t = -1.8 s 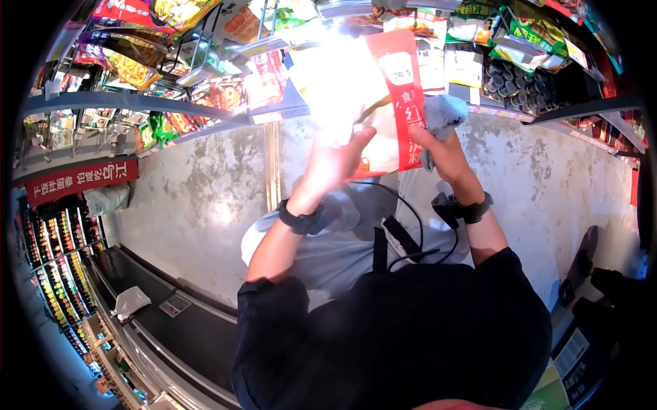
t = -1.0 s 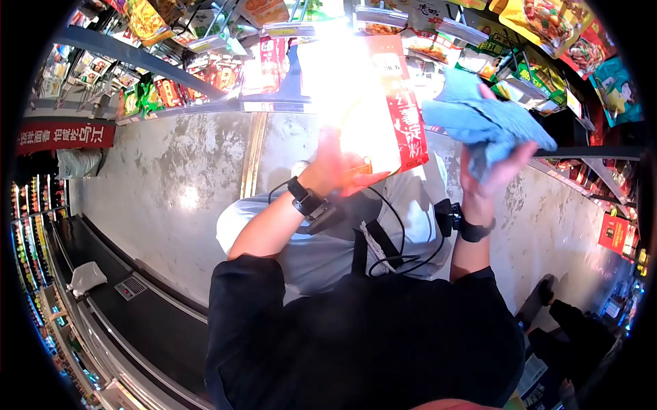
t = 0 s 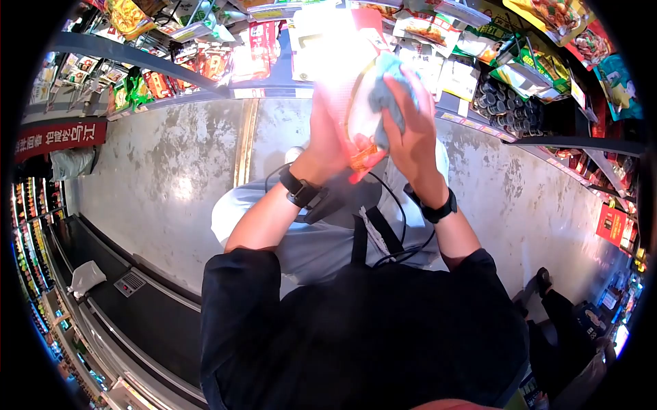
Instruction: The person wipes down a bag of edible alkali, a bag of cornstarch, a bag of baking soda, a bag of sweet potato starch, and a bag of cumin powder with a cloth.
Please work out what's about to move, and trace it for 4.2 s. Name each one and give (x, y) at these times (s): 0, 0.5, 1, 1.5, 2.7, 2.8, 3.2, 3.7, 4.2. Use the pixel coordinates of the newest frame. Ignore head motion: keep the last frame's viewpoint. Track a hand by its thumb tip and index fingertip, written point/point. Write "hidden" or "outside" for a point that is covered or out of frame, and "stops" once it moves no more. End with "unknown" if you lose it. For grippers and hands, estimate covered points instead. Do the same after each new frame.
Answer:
red and white sweet potato starch bag: (357, 90) (357, 94) (351, 86) (322, 79) (310, 41) (306, 27) (310, 19) (316, 27) (318, 31)
blue cleaning cloth: (390, 94) (363, 102) (358, 129) (343, 121) (337, 58) (329, 37) (333, 63) stops
left hand: (314, 79)/(373, 72) (326, 91)/(372, 85) (326, 92)/(366, 84) (299, 82)/(336, 70) (290, 49)/(325, 26) (290, 37)/(328, 19) (286, 38)/(331, 22) (293, 35)/(331, 21) (301, 36)/(336, 26)
right hand: (385, 111)/(386, 76) (364, 117)/(355, 78) (360, 149)/(348, 113) (344, 142)/(329, 106) (341, 75)/(329, 29) (336, 59)/(316, 10) (339, 87)/(324, 48) (339, 79)/(333, 38) (334, 83)/(332, 45)

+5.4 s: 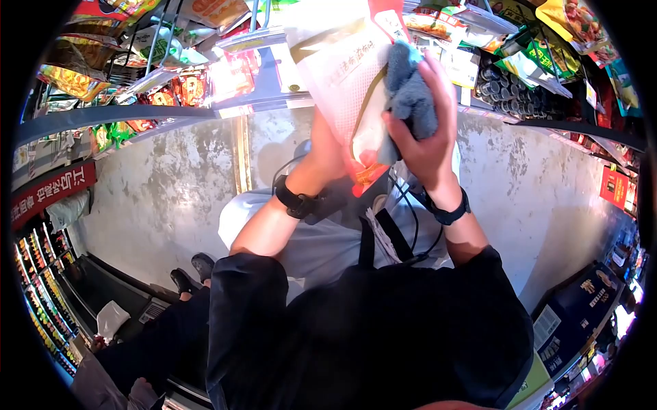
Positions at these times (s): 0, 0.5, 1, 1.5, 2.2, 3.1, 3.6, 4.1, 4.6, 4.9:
red and white sweet potato starch bag: (354, 82) (395, 105) (413, 101) (406, 100) (378, 121) (400, 133) (416, 111) (245, 77) (240, 60) (244, 59)
blue cleaning cloth: (411, 94) (462, 119) (482, 126) (471, 140) (389, 137) (410, 104) (417, 146) (450, 137) (456, 143) (439, 133)
left hand: (343, 101)/(367, 82) (370, 95)/(402, 92) (389, 105)/(408, 112) (386, 94)/(404, 99) (377, 105)/(401, 93) (386, 103)/(402, 81) (397, 102)/(364, 73) (232, 79)/(216, 73) (220, 70)/(213, 68) (242, 82)/(236, 81)
right hand: (394, 113)/(424, 63) (447, 116)/(460, 92) (463, 124)/(489, 97) (454, 151)/(475, 100) (379, 161)/(395, 112) (402, 119)/(418, 75) (402, 140)/(404, 115) (445, 134)/(448, 119) (450, 142)/(457, 126) (434, 136)/(439, 121)

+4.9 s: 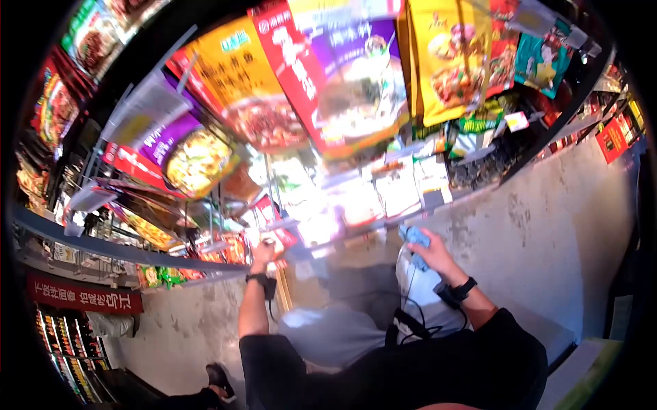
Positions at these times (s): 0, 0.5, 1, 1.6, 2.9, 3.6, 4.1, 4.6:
red and white sweet potato starch bag: (271, 225) (244, 223) (244, 223) hidden hidden hidden hidden hidden
blue cleaning cloth: (415, 242) (411, 212) hidden hidden hidden hidden hidden hidden
left hand: (273, 242)/(269, 242) (398, 362)/(443, 321) unknown
right hand: (411, 246)/(413, 233) (405, 215)/(393, 195) unknown

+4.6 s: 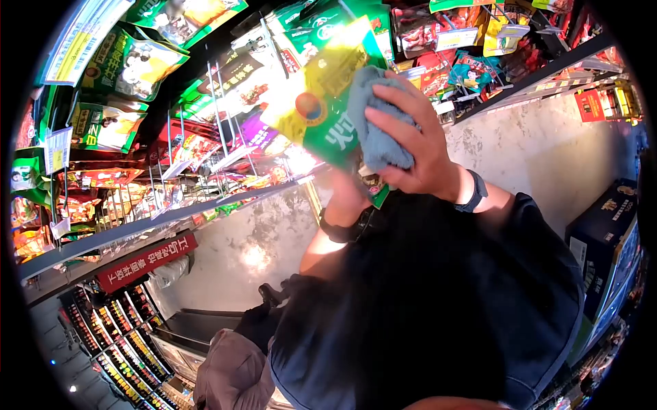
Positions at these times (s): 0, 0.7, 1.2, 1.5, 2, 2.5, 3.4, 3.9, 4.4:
blue cleaning cloth: (378, 121) (319, 177) (300, 183) (309, 222) (326, 211) (323, 234) (343, 212) (333, 210) (416, 201)
green and yellow chicken stew seasoning bag: (334, 113) (294, 169) (290, 192) (282, 205) (296, 207) (313, 206) (297, 199) (304, 208) (367, 170)
left hand: (319, 143)/(369, 103) (298, 164)/(328, 123) (284, 194)/(309, 156) (278, 190)/(299, 149) (295, 199)/(318, 158) (308, 175)/(331, 135) (309, 191)/(333, 153) (319, 192)/(339, 148) (296, 177)/(315, 147)
right hand: (375, 163)/(370, 115) (327, 209)/(306, 181) (314, 207)/(282, 187) (313, 249)/(292, 238) (331, 233)/(308, 219) (331, 277)/(304, 242) (343, 236)/(326, 220) (334, 244)/(315, 212) (390, 206)/(377, 169)

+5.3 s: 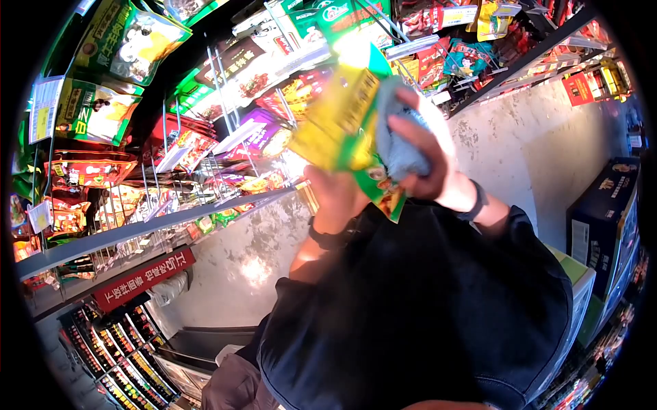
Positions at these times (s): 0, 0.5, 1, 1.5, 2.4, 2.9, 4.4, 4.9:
blue cleaning cloth: (400, 133) (348, 128) (348, 133) (354, 102) (365, 136) (475, 116) (302, 121) (309, 117)
green and yellow chicken stew seasoning bag: (357, 128) (327, 118) (328, 119) (317, 105) (316, 102) (439, 58) (187, 60) outside
left hand: (308, 163)/(348, 119) (312, 155)/(339, 119) (301, 174)/(342, 107) (291, 153)/(329, 72) (313, 111)/(324, 58) (399, 70)/(361, 22) (135, 61)/(137, 55) outside
right hand: (392, 170)/(402, 119) (349, 170)/(324, 137) (355, 186)/(330, 146) (356, 154)/(335, 107) (360, 192)/(352, 142) (475, 91)/(451, 60) (300, 122)/(290, 104) (306, 121)/(300, 104)

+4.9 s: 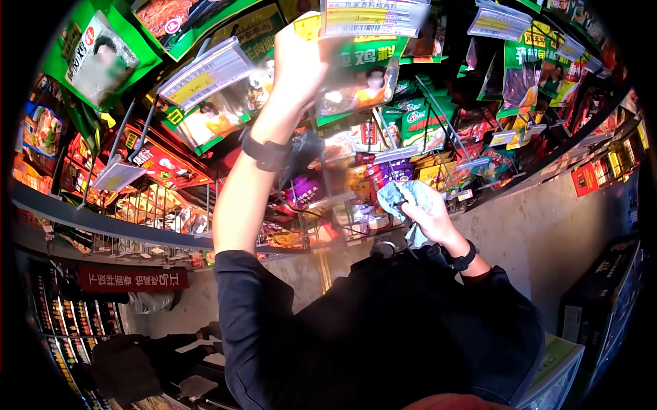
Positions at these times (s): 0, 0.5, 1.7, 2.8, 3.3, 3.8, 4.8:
blue cleaning cloth: (404, 205) (421, 199) (462, 209) (513, 230) (510, 229) (479, 219) (490, 201)
green and yellow chicken stew seasoning bag: (354, 67) (376, 60) (349, 57) (342, 47) stops
clear plastic price tag holder: (205, 74) (205, 74) (205, 74) (220, 71) (294, 28) (275, 57) (355, 1)
left hand: (347, 36)/(346, 21) (356, 22)/(340, 12) (316, 13)/(312, 5) (274, 49)/(267, 28) (248, 18)/outside (260, 70)/(259, 28) outside
right hand: (403, 207)/(399, 193) (419, 204)/(415, 187) (462, 217)/(454, 200) (509, 239)/(507, 222) (510, 234)/(507, 222) (479, 221)/(475, 207) (486, 207)/(482, 191)

